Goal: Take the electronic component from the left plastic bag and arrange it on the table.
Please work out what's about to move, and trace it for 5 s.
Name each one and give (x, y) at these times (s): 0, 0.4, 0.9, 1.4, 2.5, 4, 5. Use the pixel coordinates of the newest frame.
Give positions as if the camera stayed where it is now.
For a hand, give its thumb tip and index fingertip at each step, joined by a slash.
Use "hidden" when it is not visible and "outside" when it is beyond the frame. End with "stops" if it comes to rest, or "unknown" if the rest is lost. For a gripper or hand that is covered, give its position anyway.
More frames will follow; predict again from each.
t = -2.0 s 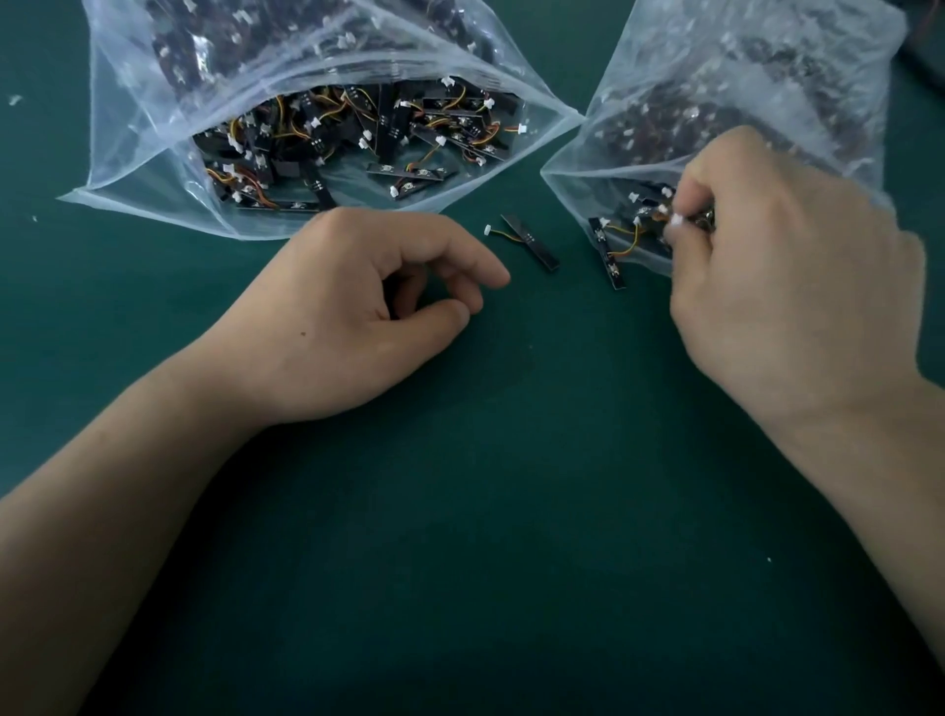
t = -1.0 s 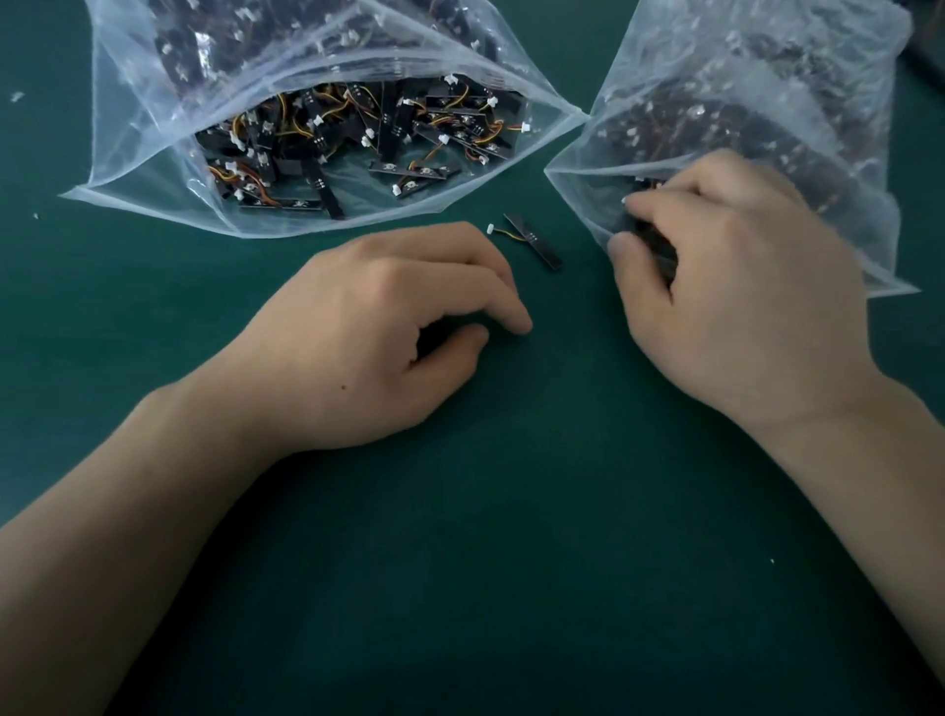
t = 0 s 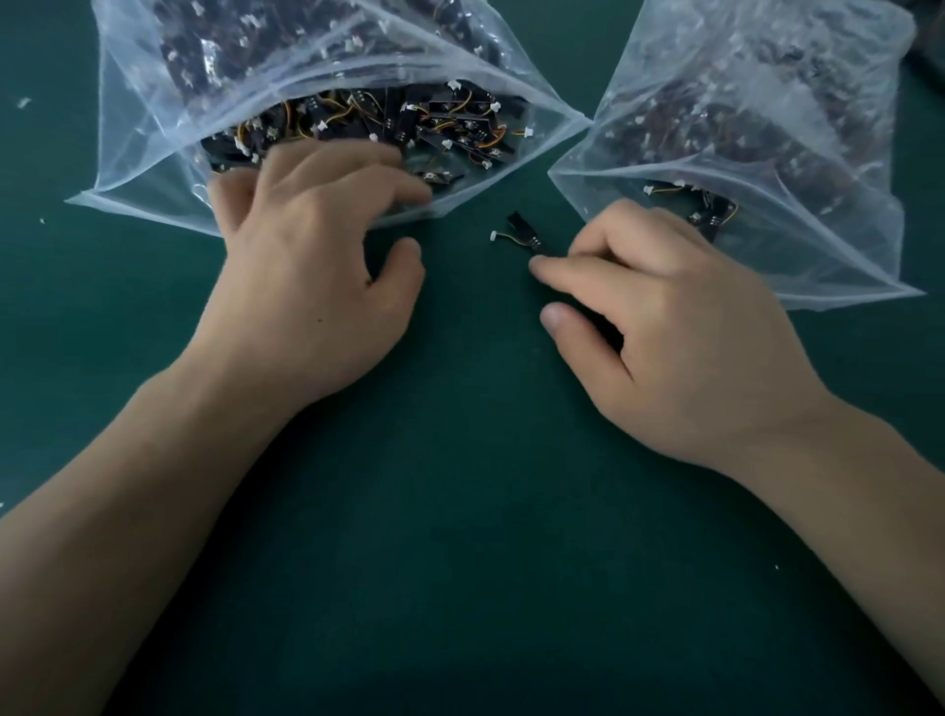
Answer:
black circuit strip with orange wire: (530, 239) (530, 241) (504, 274) hidden (512, 310) hidden (525, 330)
black circuit strip with orange wire: hidden hidden hidden hidden (441, 268) hidden (410, 289)
left hand: (401, 234)/(426, 191) (419, 242)/(425, 190) (423, 238)/(423, 175) (426, 267)/(427, 202) (393, 250)/(421, 235) (400, 257)/(422, 230) (404, 293)/(463, 198)
right hand: (561, 298)/(549, 267) (557, 305)/(548, 273) (498, 288)/(508, 261) (485, 281)/(493, 278) (533, 280)/(516, 266) (499, 313)/(503, 331) (532, 280)/(530, 284)

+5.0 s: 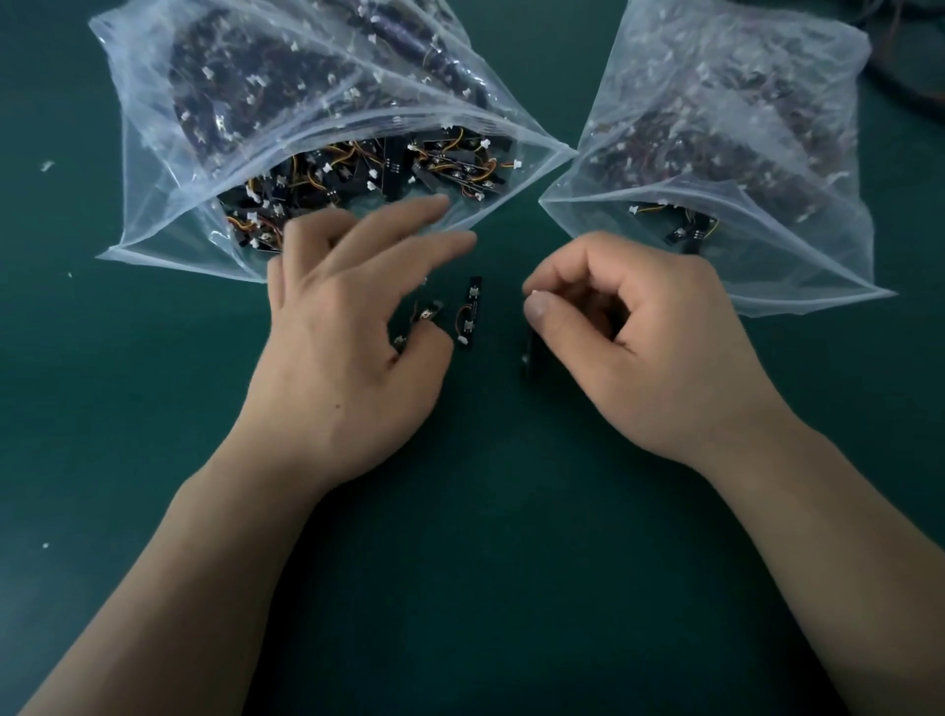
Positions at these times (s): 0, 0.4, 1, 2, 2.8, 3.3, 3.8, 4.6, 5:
black circuit strip with orange wire: (530, 350) (548, 367) (551, 345) (495, 314) (485, 321) (492, 323) stops
black circuit strip with orange wire: (470, 310) (469, 329) stops
black circuit strip with orange wire: (418, 322) (418, 322) (437, 323) (426, 310) (429, 335) stops
black circuit strip with orange wire: hidden hidden hidden hidden hidden hidden hidden (423, 233) (477, 306)
left hand: (415, 323)/(464, 231) (441, 360)/(491, 284) (407, 317)/(436, 264) (420, 315)/(447, 285) (416, 315)/(451, 281) (418, 316)/(453, 282) (350, 261)/(360, 245) (414, 243)/(419, 220) (482, 308)/(489, 271)
right hand: (533, 303)/(531, 307) (540, 310)/(531, 296) (563, 351)/(541, 340) (506, 336)/(478, 323) (498, 334)/(496, 326) (506, 331)/(500, 325) (504, 331)/(498, 329) (514, 312)/(510, 288) (519, 300)/(518, 289)

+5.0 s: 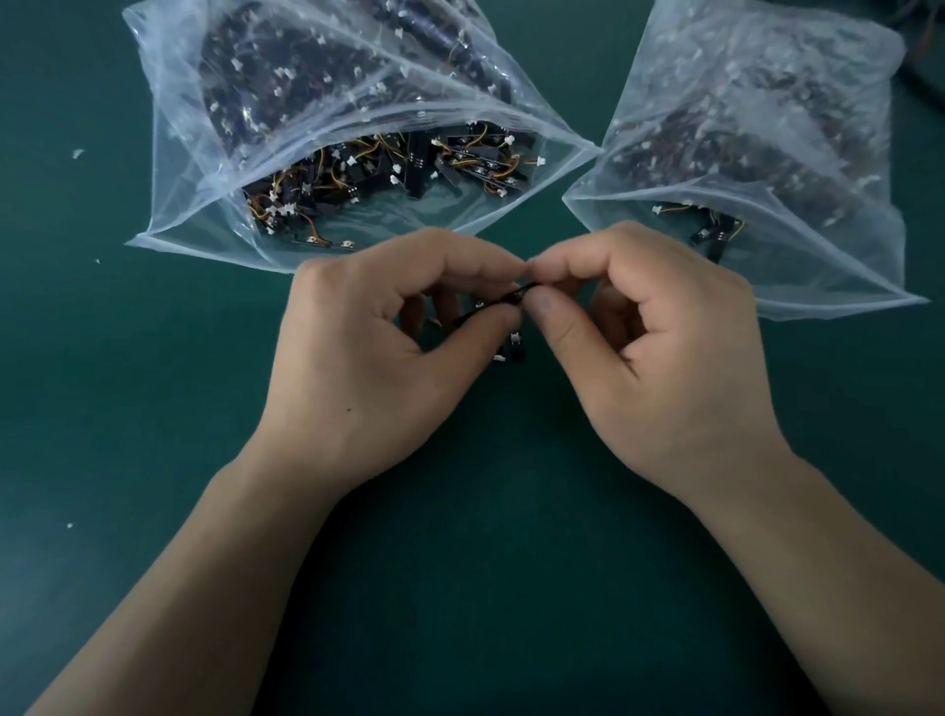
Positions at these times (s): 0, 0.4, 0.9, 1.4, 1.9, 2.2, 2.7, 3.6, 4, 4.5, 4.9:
black circuit strip with orange wire: (499, 301) (488, 281) (501, 260) (505, 259) (518, 248) (544, 236) (553, 258) (548, 258) (566, 257) (568, 288) (562, 306)
black circuit strip with orange wire: hidden hidden hidden hidden hidden hidden (343, 184) (387, 176) (314, 204) (354, 265) (382, 308)
left hand: (504, 303)/(513, 266) (483, 267)/(486, 238) (399, 173)/(410, 239) (409, 161)/(423, 183) (424, 180)/(441, 205) (383, 163)/(412, 158) (353, 185)/(367, 153) (376, 178)/(377, 156) (342, 137)/(350, 148) (348, 337)/(353, 303) (376, 328)/(371, 290)
right hand: (541, 296)/(540, 285) (539, 289)/(540, 294) (552, 276)/(548, 290) (550, 274)/(546, 287) (558, 267)/(559, 283) (582, 258)/(580, 277) (584, 259)/(586, 277) (582, 263)/(585, 279) (596, 261)/(599, 277) (577, 303)/(594, 322) (576, 325)/(592, 342)

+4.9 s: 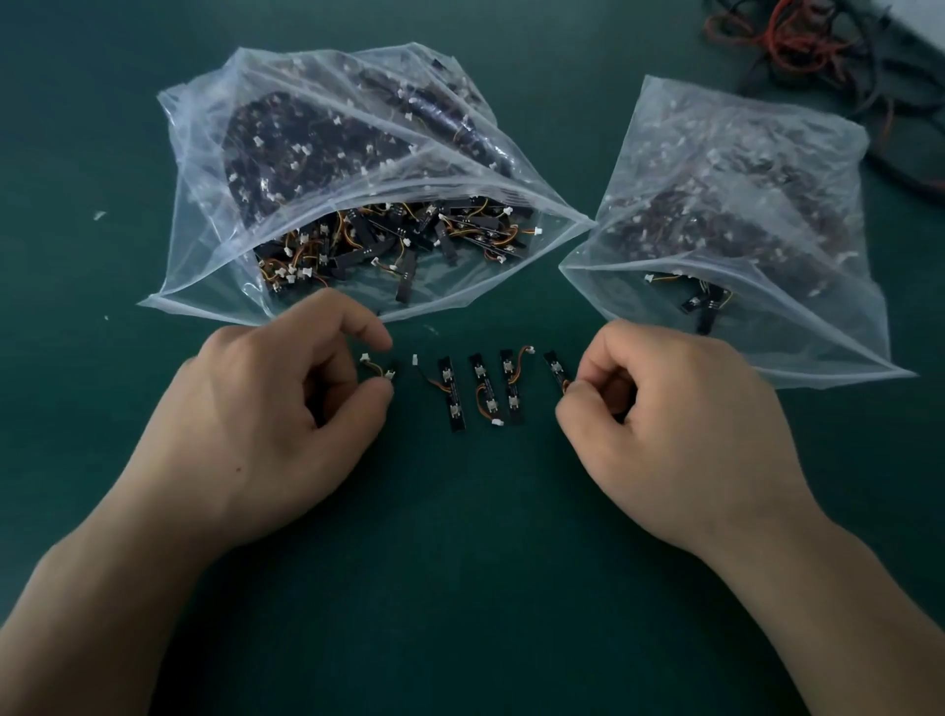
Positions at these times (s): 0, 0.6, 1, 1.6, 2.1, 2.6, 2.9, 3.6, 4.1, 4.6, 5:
black circuit strip with orange wire: (560, 372) (542, 385) (543, 380) (540, 381) (538, 381) (535, 372) stops
black circuit strip with orange wire: (382, 371) (386, 395) (397, 406) (416, 402) stops
black circuit strip with orange wire: hidden hidden hidden hidden hidden hidden hidden (323, 283) (339, 281) (371, 306) (396, 281)
left hand: (376, 391)/(372, 354) (360, 413)/(377, 375) (375, 421)/(381, 388) (407, 434)/(401, 381) (419, 431)/(409, 376) (362, 327)/(366, 304) (358, 306)/(334, 278) (303, 276)/(316, 263) (315, 295)/(351, 274) (345, 312)/(365, 294) (353, 288)/(378, 265)
right hand: (573, 392)/(590, 409) (559, 402)/(566, 403) (555, 407)/(550, 391) (551, 423)/(544, 394) (537, 412)/(537, 384) (535, 387)/(543, 372) (537, 384)/(540, 376) stops

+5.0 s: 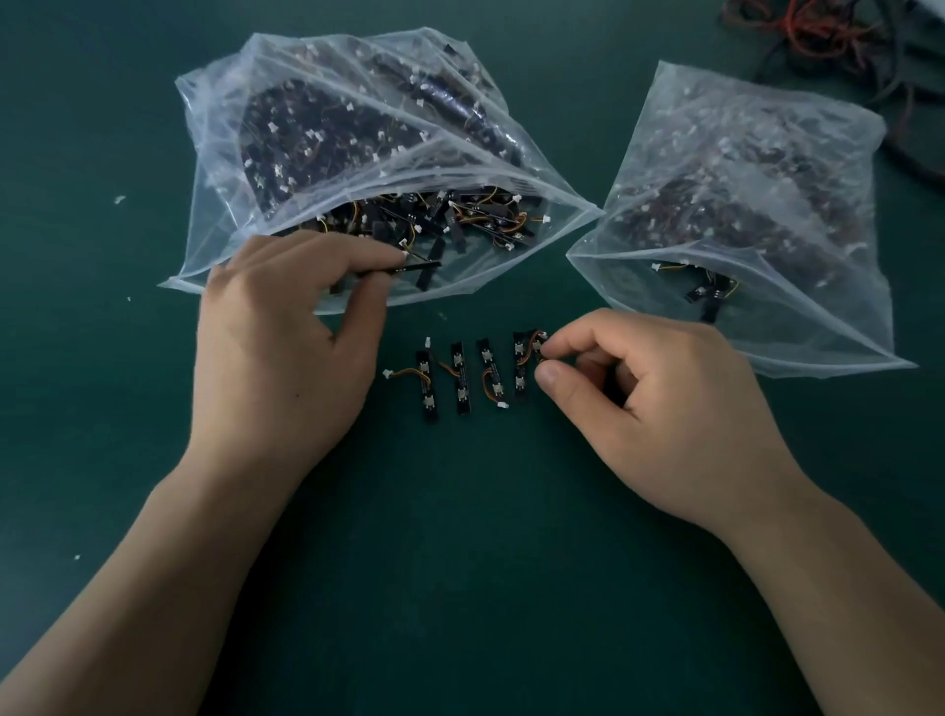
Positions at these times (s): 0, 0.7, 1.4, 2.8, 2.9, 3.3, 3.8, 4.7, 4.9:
black circuit strip with orange wire: hidden hidden (576, 445) (576, 447) (582, 451) (585, 461) (598, 488) (605, 486) (605, 486)
black circuit strip with orange wire: (408, 267) (421, 268) (607, 476) (535, 484) (535, 483) (533, 481) (533, 488) (552, 499) (571, 461)
black circuit strip with orange wire: hidden hidden (587, 483) hidden hidden (504, 481) (501, 488) (493, 516) (484, 517)
left hand: (366, 273)/(390, 252) (412, 254)/(417, 253) (569, 460)/(557, 465) (498, 488)/(516, 478) (497, 482)/(514, 485) (438, 447)/(483, 446) (480, 489)/(517, 462) (469, 487)/(476, 502) (446, 474)/(460, 491)
right hand: (544, 372)/(546, 365) (542, 370)/(546, 367) (616, 295)/(586, 332) (589, 470)/(625, 485) (602, 460)/(639, 479) (594, 481)/(565, 429) (591, 512)/(587, 477) (571, 499)/(582, 499) (590, 467)/(609, 469)

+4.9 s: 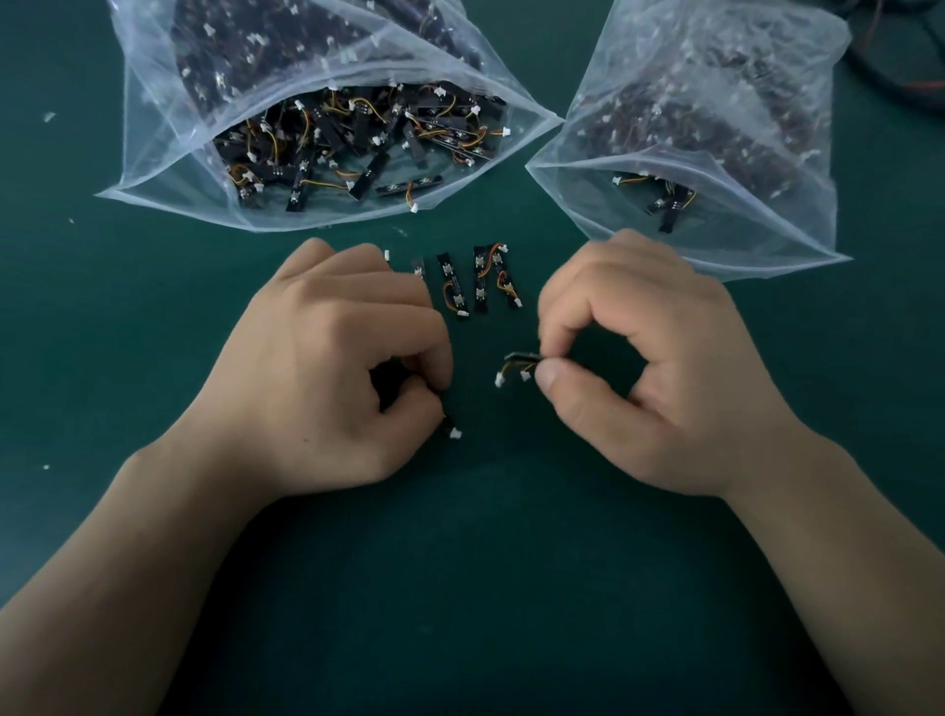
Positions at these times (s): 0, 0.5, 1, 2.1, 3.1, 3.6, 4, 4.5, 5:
black circuit strip with orange wire: (559, 381) (559, 381) (559, 381) hidden (496, 374) (483, 375) (469, 378) (469, 376) (480, 366)
black circuit strip with orange wire: (527, 359) (521, 301) (476, 360) (444, 372) (445, 375) (447, 376) (442, 388) (441, 381) (444, 391)
black circuit strip with orange wire: (444, 412) (444, 407) (407, 394) (408, 395) (405, 390) (406, 384) (407, 387) (408, 387) (417, 393)
left hand: (407, 377)/(421, 391) (405, 390)/(390, 372) (374, 351)/(410, 371) (382, 337)/(394, 365) (351, 366)/(406, 363) (385, 362)/(429, 348) (397, 367)/(430, 368) (390, 367)/(429, 356) (400, 366)/(432, 369)
right hand: (545, 364)/(561, 363) (552, 310)/(522, 287) (511, 332)/(500, 348) (523, 341)/(536, 340) (518, 375)/(515, 381) (494, 366)/(491, 369) (485, 377)/(486, 373) (480, 390)/(474, 375) (505, 379)/(483, 374)

